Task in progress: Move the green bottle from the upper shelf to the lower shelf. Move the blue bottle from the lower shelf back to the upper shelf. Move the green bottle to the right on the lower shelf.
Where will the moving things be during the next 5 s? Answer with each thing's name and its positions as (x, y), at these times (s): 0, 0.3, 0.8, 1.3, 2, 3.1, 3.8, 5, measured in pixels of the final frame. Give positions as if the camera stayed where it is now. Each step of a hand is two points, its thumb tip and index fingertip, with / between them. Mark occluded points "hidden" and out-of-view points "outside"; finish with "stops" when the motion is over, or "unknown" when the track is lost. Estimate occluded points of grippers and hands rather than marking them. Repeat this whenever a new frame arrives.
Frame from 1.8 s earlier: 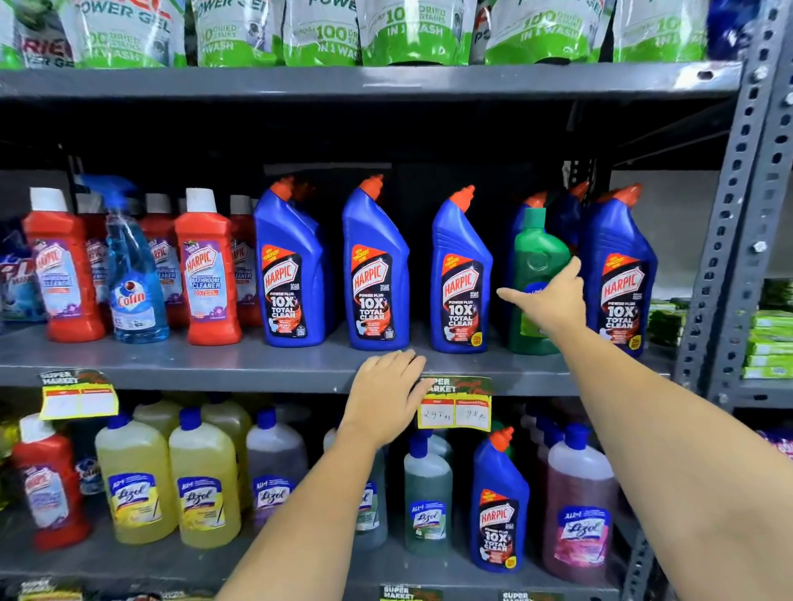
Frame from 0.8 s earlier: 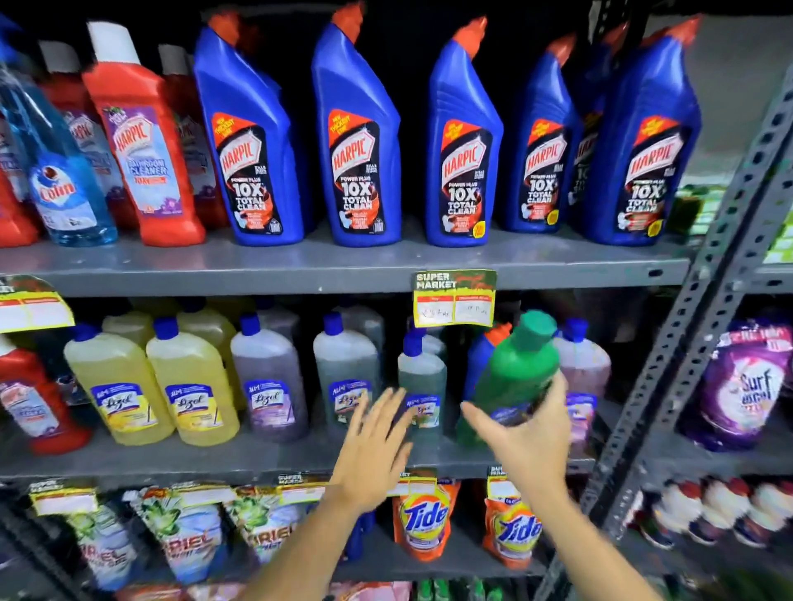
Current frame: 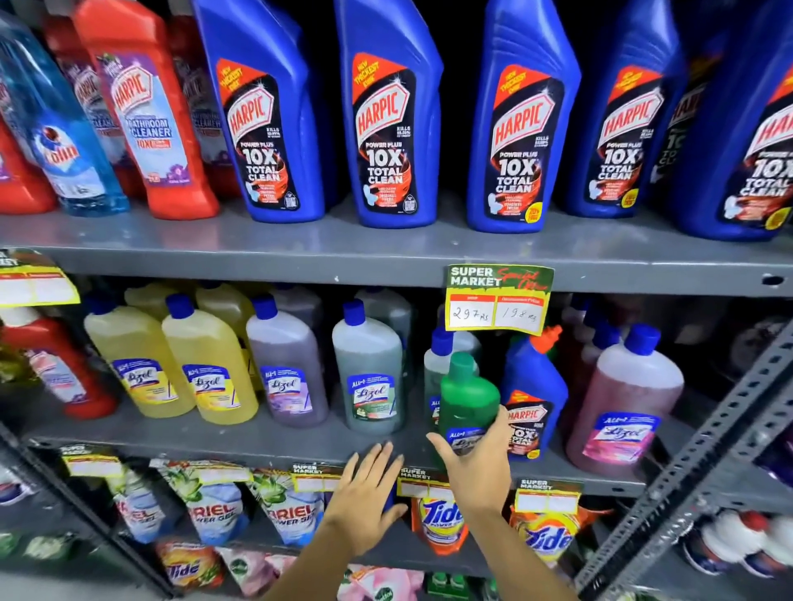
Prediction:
blue Harpic bottle: (530, 397) (530, 397) (530, 392) (540, 405) (732, 88) (644, 102) (643, 103) (631, 147)
left hand: (404, 527)/(396, 479) (403, 497)/(399, 448) (404, 498)/(399, 449) (404, 495)/(398, 445) (461, 259)/(447, 245) (459, 253)/(444, 243) (460, 252)/(445, 242) (408, 466)/(407, 440)
right hand: (428, 432)/(488, 403) (445, 445)/(514, 425) (496, 433)/(565, 399) (497, 426)/(562, 408) (618, 179)/(743, 114) (560, 193)/(679, 142) (558, 194)/(680, 140) (466, 399)/(512, 370)

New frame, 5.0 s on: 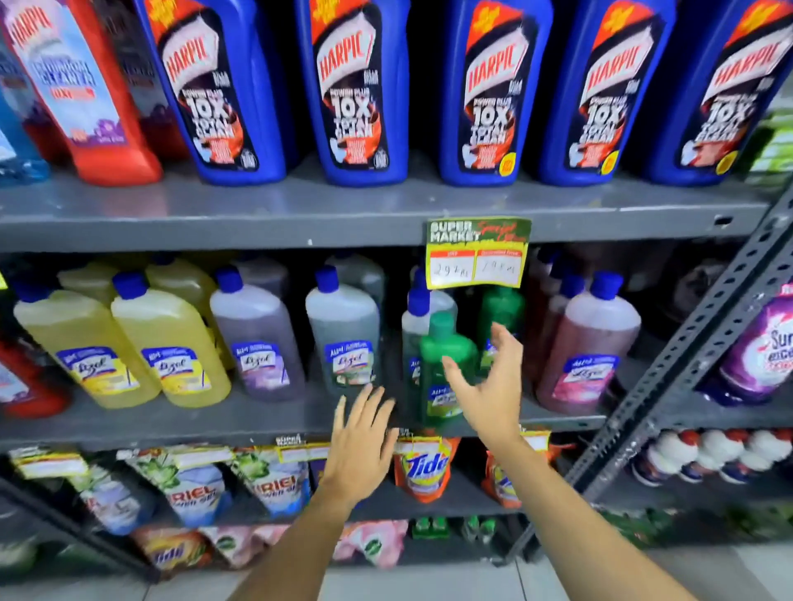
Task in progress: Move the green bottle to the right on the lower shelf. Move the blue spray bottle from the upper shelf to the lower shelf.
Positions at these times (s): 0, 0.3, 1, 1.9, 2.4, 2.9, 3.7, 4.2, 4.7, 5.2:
green Lizol bottle: (445, 369) (446, 366) (509, 354) (507, 342) (507, 342) (507, 342) hidden hidden hidden hidden
blue Colin spray bottle: (12, 142) (12, 142) (12, 142) (12, 142) (12, 142) (12, 142) (12, 142) outside outside outside
left hand: (394, 426)/(389, 402) (390, 454)/(383, 417) (387, 454)/(383, 416) (389, 445)/(379, 406) (221, 308)/(206, 260) outside outside outside outside outside
right hand: (447, 357)/(488, 325) (407, 400)/(468, 366) (472, 385)/(522, 362) (484, 391)/(535, 376) (362, 273)/(370, 204) (77, 204)/(82, 116) outside outside/(15, 50) outside outside

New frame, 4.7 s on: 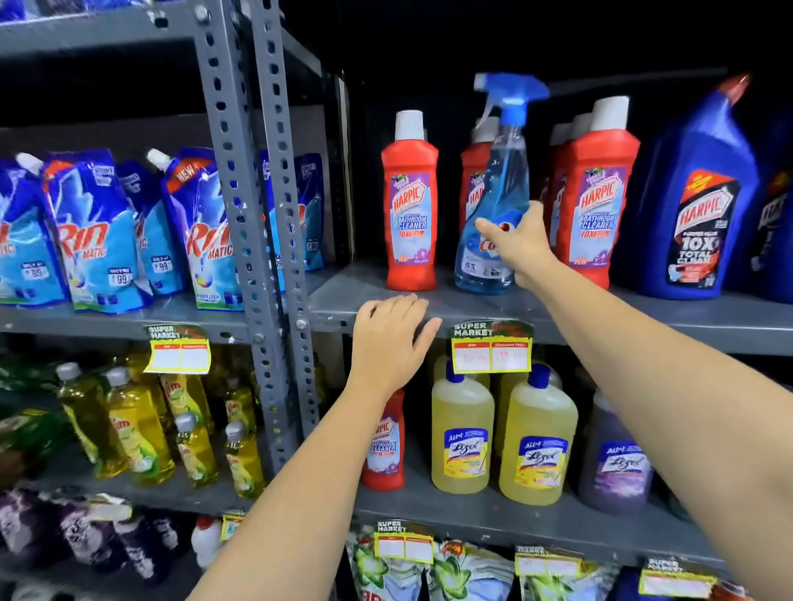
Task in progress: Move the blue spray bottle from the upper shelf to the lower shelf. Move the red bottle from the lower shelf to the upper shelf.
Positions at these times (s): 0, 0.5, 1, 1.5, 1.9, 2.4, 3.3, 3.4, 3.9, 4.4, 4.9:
blue Colin spray bottle: (497, 198) (507, 289) (482, 451) (474, 447) stops
red Harpic bottle: (385, 440) (385, 440) (385, 440) (385, 440) (385, 440) (385, 440) (406, 397) (434, 344) (499, 196) (496, 206) (489, 205)
left hand: (431, 318)/(421, 306) (414, 410)/(408, 368) (426, 539)/(422, 502) (426, 540)/(421, 503) (427, 541)/(421, 502) (395, 540)/(389, 503) (384, 518)/(390, 477) (384, 472)/(393, 435) (419, 314)/(408, 305) (418, 311)/(408, 304) (419, 308)/(408, 304)
right hand: (478, 222)/(509, 212) (478, 351)/(498, 308) (471, 481)/(488, 451) (465, 492)/(485, 449) (469, 508)/(488, 468) (395, 451)/(414, 418) (399, 432)/(409, 406) (420, 392)/(427, 365) (486, 221)/(498, 215) (478, 258)/(494, 234) (473, 264)/(488, 242)

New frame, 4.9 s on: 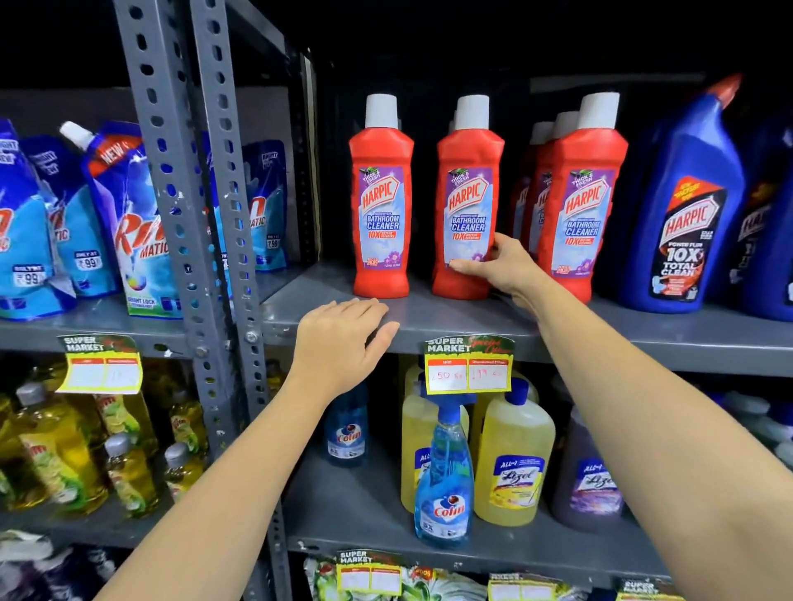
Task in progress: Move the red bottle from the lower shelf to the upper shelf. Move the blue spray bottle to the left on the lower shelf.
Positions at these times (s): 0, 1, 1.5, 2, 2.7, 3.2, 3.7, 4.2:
blue Colin spray bottle: (445, 472) (445, 472) (445, 472) (445, 472) (407, 467) (354, 444) (342, 439) (336, 437)
red Harpic bottle: (467, 204) (466, 204) (466, 202) (466, 222) stops
left hand: (389, 318)/(377, 312) (390, 318)/(380, 309) (389, 321)/(383, 298) (364, 543)/(356, 498) (363, 573)/(351, 523) (357, 579)/(349, 525) stops
right hand: (449, 268)/(465, 244) (455, 289)/(464, 255) (462, 282)/(488, 244) (478, 479)/(486, 447) (408, 518)/(428, 481) (358, 487)/(379, 463) (348, 484)/(364, 458) (340, 483)/(357, 455)

